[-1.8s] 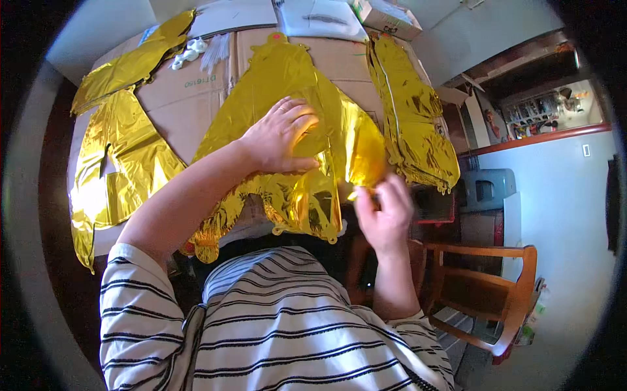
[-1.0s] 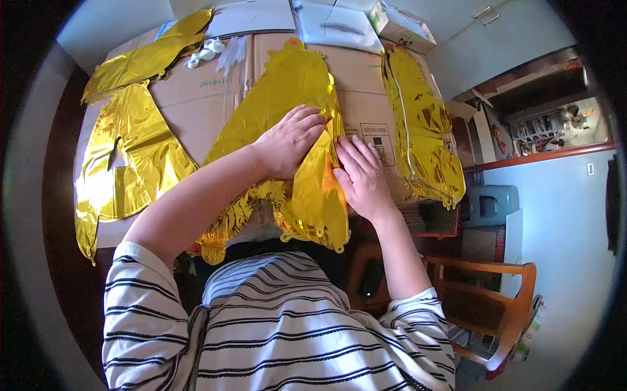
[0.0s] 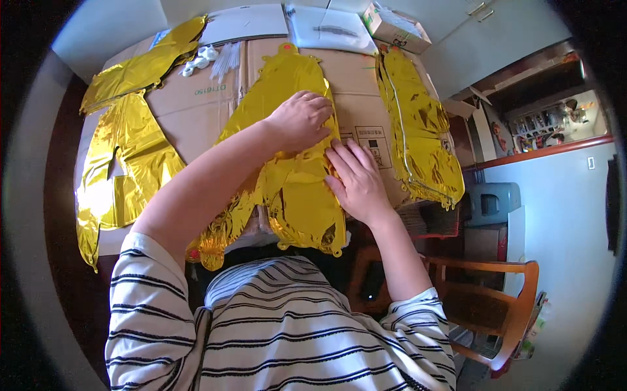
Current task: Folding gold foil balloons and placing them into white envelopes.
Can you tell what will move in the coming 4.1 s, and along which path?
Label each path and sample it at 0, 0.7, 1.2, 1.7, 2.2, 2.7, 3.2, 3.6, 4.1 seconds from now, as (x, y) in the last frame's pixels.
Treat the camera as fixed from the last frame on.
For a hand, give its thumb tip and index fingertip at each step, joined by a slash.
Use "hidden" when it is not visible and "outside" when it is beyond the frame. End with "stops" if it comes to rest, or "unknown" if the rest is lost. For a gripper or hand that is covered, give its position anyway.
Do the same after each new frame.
left hand: (325, 129)/(332, 108) (326, 118)/(330, 97) (325, 118)/(330, 95) (326, 117)/(329, 96) (326, 119)/(329, 96) (327, 118)/(328, 98) (334, 107)/(327, 90) (329, 82)/(319, 66) (312, 123)/(319, 111)
right hand: (328, 178)/(331, 151) (330, 178)/(332, 153) (347, 168)/(346, 146) (348, 175)/(345, 152) (341, 185)/(338, 159) (345, 200)/(344, 176) (340, 198)/(338, 181) stops

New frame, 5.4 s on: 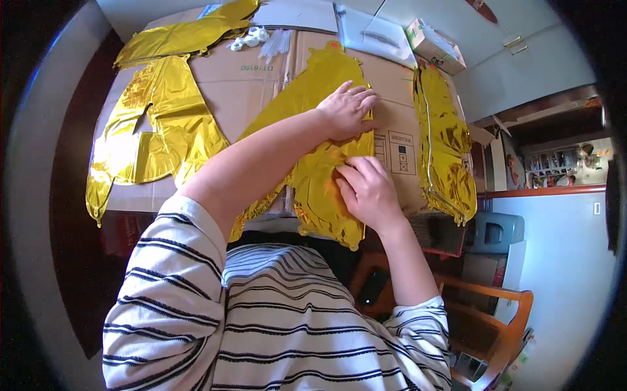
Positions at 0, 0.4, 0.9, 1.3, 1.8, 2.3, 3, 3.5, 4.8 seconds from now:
gold foil letter A balloon: (326, 149) (324, 143) (313, 145) (315, 139) (320, 139) (323, 139) (330, 138) stops
left hand: (375, 125)/(374, 95) (295, 89)/(285, 65) (242, 187)/(222, 144) (318, 215)/(320, 154) (302, 201)/(311, 159) (312, 214)/(338, 181) (296, 174)/(308, 136) (302, 175)/(314, 134) (299, 168)/(305, 121)
right hand: (342, 179)/(342, 170) (344, 176)/(344, 167) (336, 161)/(336, 149) (336, 158)/(337, 149) (339, 153)/(337, 146) (343, 148)/(342, 142) (329, 191)/(332, 174) (330, 188)/(334, 169) (354, 182)/(357, 168)

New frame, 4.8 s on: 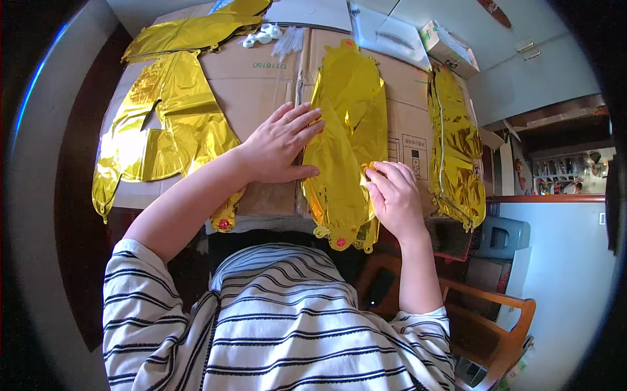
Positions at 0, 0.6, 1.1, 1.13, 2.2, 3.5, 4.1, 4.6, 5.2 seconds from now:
left hand: (313, 169)/(320, 122) (314, 170)/(322, 119) (315, 166)/(324, 119) (315, 166)/(324, 119) (314, 134)/(322, 95) (313, 135)/(324, 97) (311, 136)/(321, 89) (312, 136)/(321, 86) (311, 136)/(323, 83)
right hand: (368, 186)/(371, 172) (357, 192)/(369, 163) (361, 190)/(366, 166) (362, 189)/(365, 166) (344, 195)/(346, 172) (301, 198)/(307, 162) (312, 197)/(320, 167) (336, 196)/(340, 166) (312, 222)/(316, 194)

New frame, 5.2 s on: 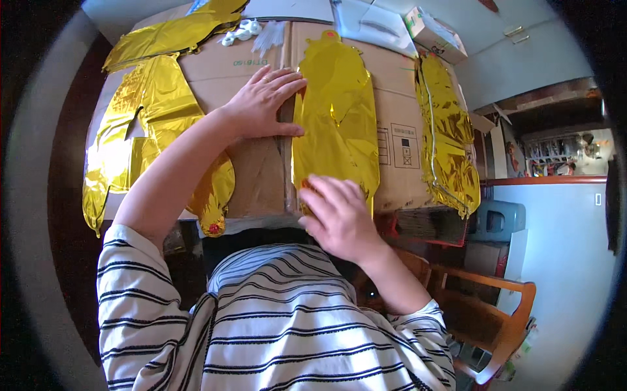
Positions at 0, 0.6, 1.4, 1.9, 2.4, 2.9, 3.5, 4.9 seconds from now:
gold foil letter A balloon: (336, 131) (335, 134) (343, 149) (372, 182) (392, 179) (388, 96) (352, 123) (347, 143)
left hand: (297, 131)/(305, 76) (291, 145)/(293, 119) (320, 186)/(321, 158) (345, 224)/(353, 195) (355, 191)/(349, 178) (322, 122)/(326, 126) (300, 147)/(293, 126) (317, 140)/(324, 107)
right hand: (303, 220)/(306, 191) (386, 158)/(387, 153) (368, 162)/(368, 160) (375, 222)/(369, 212) (409, 205)/(411, 198) (372, 132)/(375, 135) (372, 163)/(389, 153) (386, 144)/(386, 124)

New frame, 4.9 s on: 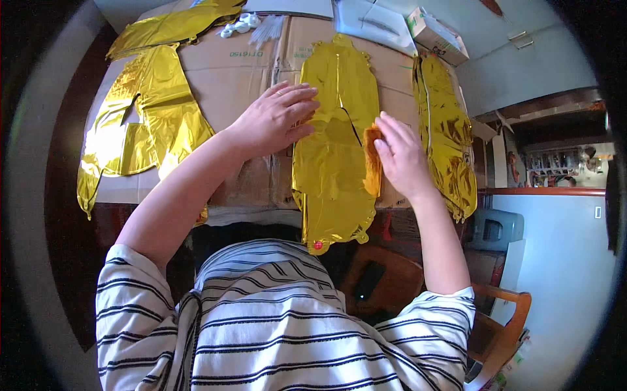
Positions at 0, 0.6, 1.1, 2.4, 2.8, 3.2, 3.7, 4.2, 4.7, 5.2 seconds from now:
gold foil letter A balloon: (337, 137) (335, 137) (335, 140) (335, 145) (335, 144) (336, 146) stops
left hand: (308, 132)/(316, 100) (312, 144)/(321, 104) (311, 164)/(322, 111) (306, 177)/(318, 125) (301, 176)/(306, 126) (290, 191)/(303, 153) (291, 221)/(310, 205) (298, 222)/(314, 210) (289, 215)/(307, 201) (283, 216)/(309, 202)
right hand: (379, 140)/(380, 120) (369, 154)/(371, 129) (370, 157)/(368, 133) (374, 168)/(375, 142) (372, 173)/(374, 147) (395, 201)/(396, 188) (363, 224)/(353, 213) (368, 220)/(355, 217) (363, 223)/(356, 215) (356, 227)/(348, 212)

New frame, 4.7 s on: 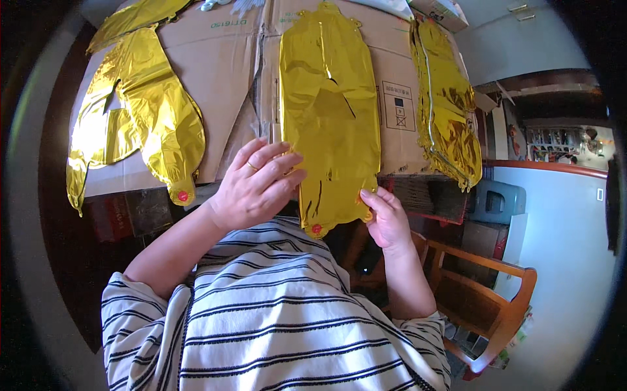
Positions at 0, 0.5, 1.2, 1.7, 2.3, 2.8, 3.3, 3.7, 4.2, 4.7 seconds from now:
left hand: (284, 187)/(302, 171) (277, 189)/(305, 172) (287, 187)/(310, 163) (290, 184)/(308, 166) (294, 200)/(308, 190) (291, 203)/(310, 189) (298, 199)/(315, 174) (294, 218)/(288, 208) (307, 203)/(314, 193) (302, 199)/(310, 188)
right hand: (364, 193)/(356, 184) (357, 197)/(348, 181) (350, 203)/(346, 185) (354, 201)/(345, 181) (356, 199)/(347, 182) (356, 201)/(349, 186) (354, 204)/(340, 181) (351, 201)/(343, 181) (356, 204)/(352, 189) (353, 203)/(371, 187)

